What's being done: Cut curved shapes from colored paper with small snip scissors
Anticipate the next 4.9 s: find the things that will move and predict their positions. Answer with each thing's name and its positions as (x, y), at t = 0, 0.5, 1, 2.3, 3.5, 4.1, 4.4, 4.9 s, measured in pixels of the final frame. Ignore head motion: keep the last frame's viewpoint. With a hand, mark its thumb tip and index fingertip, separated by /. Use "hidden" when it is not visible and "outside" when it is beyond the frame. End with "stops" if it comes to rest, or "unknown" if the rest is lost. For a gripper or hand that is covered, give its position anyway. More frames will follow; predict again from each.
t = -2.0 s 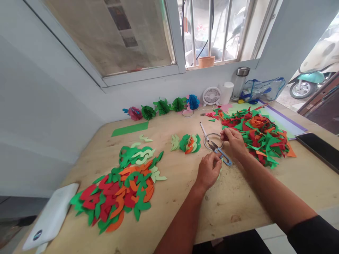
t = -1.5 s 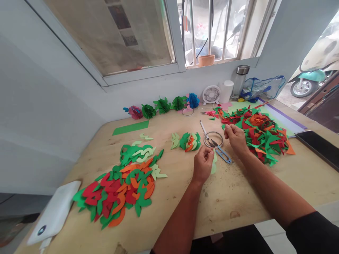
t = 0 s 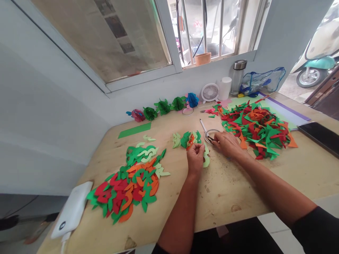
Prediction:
blue snip scissors: (213, 141) (219, 135) (230, 135) (229, 130) (227, 134) (217, 136) (217, 137) (219, 137)
thin tape roll: (213, 136) (213, 136) (213, 136) (210, 134) (208, 134) (205, 132) (208, 133) (208, 134)
light green curved paper cutout: (206, 157) (206, 156) (205, 159) (207, 146) (204, 146) (201, 146) (202, 146) (205, 146)
left hand: (206, 144)/(203, 148) (204, 143)/(205, 147) (216, 151)/(214, 151) (213, 142)/(214, 142) (211, 140)/(212, 135) (207, 139)/(208, 135) (209, 139)/(210, 135) (212, 141)/(213, 137)
right hand: (213, 141)/(216, 143) (220, 125)/(221, 129) (226, 125)/(226, 126) (219, 134)/(219, 133) (217, 134)/(218, 137) (213, 139)/(214, 144) stops

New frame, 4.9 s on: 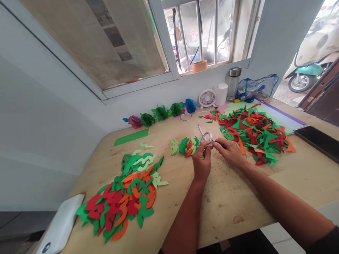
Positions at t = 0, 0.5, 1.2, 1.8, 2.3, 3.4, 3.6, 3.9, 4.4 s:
blue snip scissors: (218, 143) (219, 143) (223, 140) (227, 139) (228, 140) (221, 148) (220, 148) (220, 150) (220, 152)
thin tape roll: (207, 140) (207, 139) (208, 140) (213, 143) stops
left hand: (211, 147)/(212, 143) (211, 147)/(213, 143) (211, 148)/(212, 142) (212, 149)/(211, 142) (213, 154)/(215, 146) (215, 148)/(215, 146) stops
right hand: (213, 144)/(212, 149) (212, 143)/(214, 150) (214, 142)/(216, 146) (219, 140)/(222, 143) (226, 141)/(226, 139) (213, 152)/(217, 159) (214, 153)/(216, 159) (216, 156)/(216, 160) (217, 158)/(220, 161)

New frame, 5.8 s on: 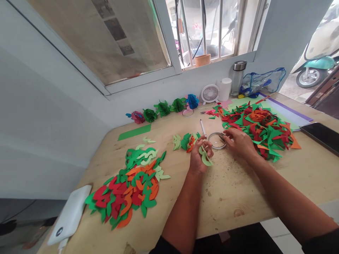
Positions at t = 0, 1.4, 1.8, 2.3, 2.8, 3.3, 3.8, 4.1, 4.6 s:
light green curved paper cutout: (205, 156) (200, 154) (199, 153) (206, 141) (209, 140) (212, 136) stops
left hand: (204, 141)/(206, 138) (193, 138)/(196, 135) (192, 138)/(194, 135) (213, 143)/(206, 134) (220, 145)/(216, 141) (214, 144)/(211, 138) (217, 144)/(212, 139) (214, 144)/(210, 139) (216, 144)/(213, 142)
right hand: (224, 137)/(223, 136) (208, 154)/(206, 151) (207, 155)/(202, 149) (213, 144)/(212, 136) (215, 140)/(217, 133) (217, 138)/(218, 132) (216, 139)/(217, 132) (219, 135)/(219, 134) (216, 138)/(215, 143)

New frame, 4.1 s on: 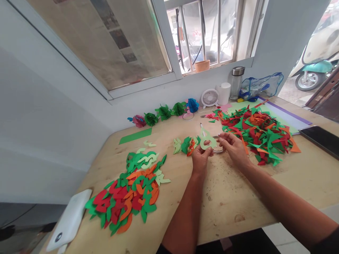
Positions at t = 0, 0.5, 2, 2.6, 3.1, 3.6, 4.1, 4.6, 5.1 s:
left hand: (214, 147)/(210, 143) (216, 148)/(213, 145) (214, 145)/(212, 149) stops
right hand: (219, 139)/(219, 137) (216, 142)/(215, 146) (215, 147)/(215, 151) stops

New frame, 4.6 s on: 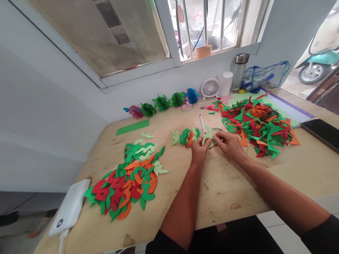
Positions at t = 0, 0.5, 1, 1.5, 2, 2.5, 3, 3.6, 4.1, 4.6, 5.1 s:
light green curved paper cutout: (208, 134) (208, 134) (208, 135) (210, 135) (212, 137) (216, 141) (215, 134) (175, 136) (173, 139) stops
light green wavy paper cutout: (148, 135) (148, 135) (148, 135) (148, 135) (148, 135) (148, 135) (148, 135) (148, 135) (148, 134) (172, 136) (211, 138)
left hand: (214, 138)/(212, 141) (213, 139)/(212, 143) (212, 138)/(211, 144) (215, 139)/(214, 141) (213, 136)/(211, 139) (219, 141)/(215, 145) (220, 140)/(215, 146) (172, 139)/(174, 143) (149, 139)/(150, 140) (159, 127)/(163, 124) (211, 151)/(218, 149)
right hand: (214, 138)/(215, 143) (215, 139)/(215, 144) (215, 137)/(215, 142) (214, 139)/(215, 142) (214, 137)/(215, 141) (215, 134)/(217, 139) (219, 129)/(219, 135) (218, 131)/(218, 135) (215, 133)/(215, 136) (214, 135)/(213, 138) (216, 135)/(212, 139)

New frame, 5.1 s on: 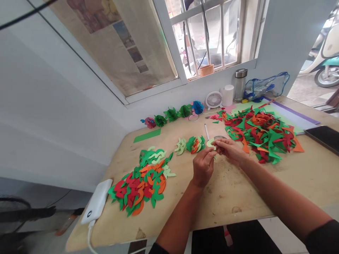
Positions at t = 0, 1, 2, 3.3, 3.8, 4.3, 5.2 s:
blue snip scissors: hidden hidden hidden (228, 142) hidden hidden (233, 151)
light green wavy paper cutout: (211, 144) (211, 154) (214, 151) (205, 144) (205, 144) (205, 144) (202, 144)
left hand: (212, 156)/(218, 154) (211, 152)/(207, 147) (219, 153)/(217, 159) (213, 155)/(216, 145) stops
right hand: (215, 141)/(213, 145) (213, 153)/(211, 151) (214, 143)/(214, 148) (229, 144)/(231, 142) (219, 146)/(222, 149) (219, 144)/(221, 146) (271, 124)/(274, 125)

